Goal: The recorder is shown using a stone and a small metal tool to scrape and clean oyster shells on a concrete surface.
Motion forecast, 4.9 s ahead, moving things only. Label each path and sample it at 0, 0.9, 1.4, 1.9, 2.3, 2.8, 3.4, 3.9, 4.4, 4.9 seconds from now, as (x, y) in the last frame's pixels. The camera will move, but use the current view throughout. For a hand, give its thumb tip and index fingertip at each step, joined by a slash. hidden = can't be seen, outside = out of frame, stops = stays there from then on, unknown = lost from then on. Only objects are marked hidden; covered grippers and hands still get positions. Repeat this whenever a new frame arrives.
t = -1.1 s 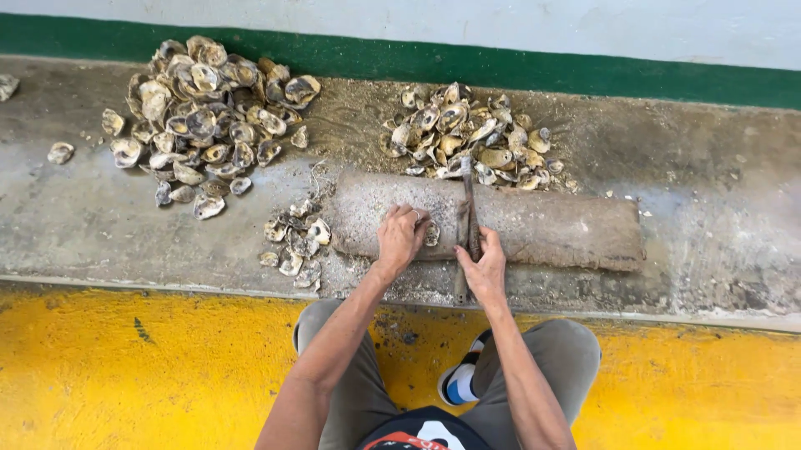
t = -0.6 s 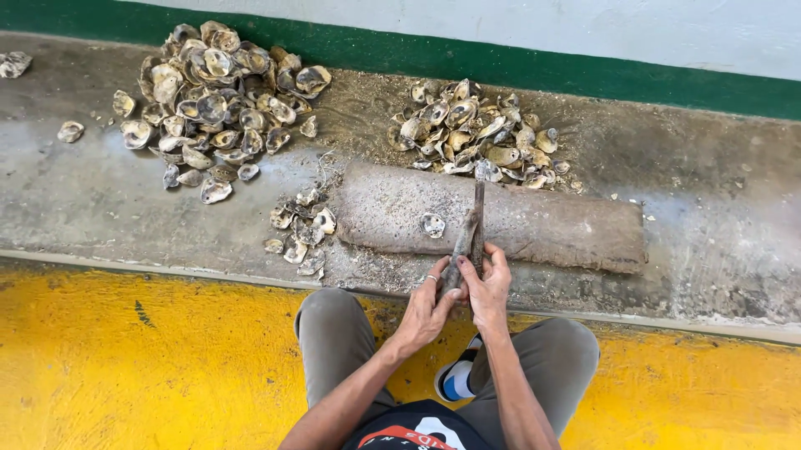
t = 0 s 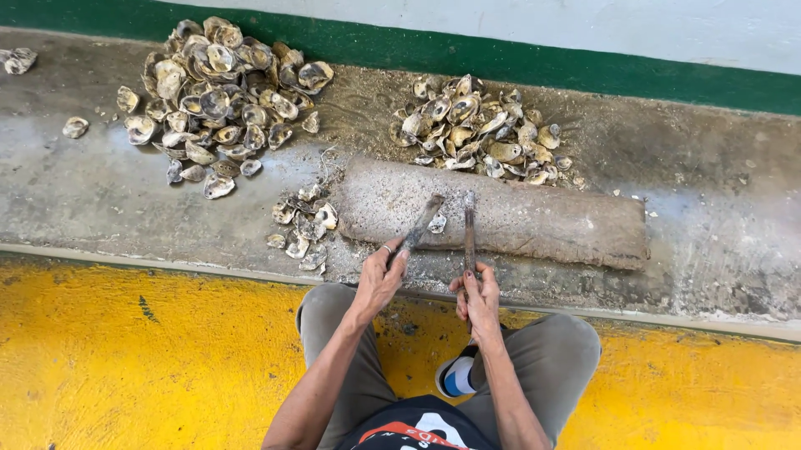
flat gray metal punch tool: (416, 233) (421, 230) (422, 225) (425, 229) (424, 231) (422, 223) (421, 225) (430, 232) (449, 250) (449, 262)
slim rusty metal hammer: (469, 241) (482, 215) (459, 240) (469, 221) (459, 229) (457, 221) (454, 221) (458, 227) (463, 228) (458, 236)
left hand: (404, 254)/(401, 240) (410, 249)/(404, 235) (414, 245)/(408, 229) (416, 246)/(408, 231) (415, 248)/(409, 234) (412, 245)/(406, 230) (415, 249)/(408, 232) (422, 252)/(413, 234) (441, 280)/(436, 252) (433, 234)/(424, 205)
right hand: (467, 273)/(466, 266) (483, 262)/(497, 232) (464, 271)/(469, 241) (479, 266)/(486, 233) (469, 265)/(472, 233) (468, 262)/(469, 230) (462, 260)/(467, 224) (461, 270)/(470, 233) (445, 264)/(463, 243) (441, 274)/(458, 250)

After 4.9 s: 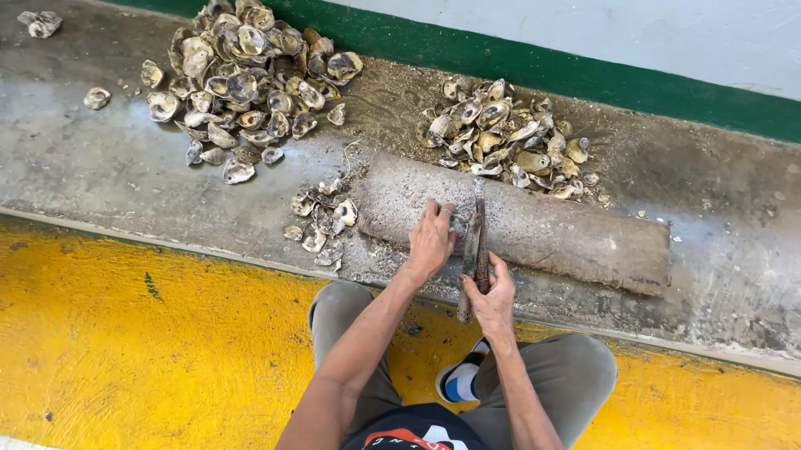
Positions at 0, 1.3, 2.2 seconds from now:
small oyster shell: (456, 224) (448, 218) (357, 139)
flat gray metal punch tool: (471, 265) (488, 274) (487, 273)
slim rusty metal hammer: (482, 240) (500, 249) (499, 247)
left hand: (456, 235)/(450, 205) (438, 218)/(437, 211) (368, 142)/(364, 131)
right hand: (462, 276)/(480, 253) (482, 283)/(499, 264) (481, 282)/(499, 262)

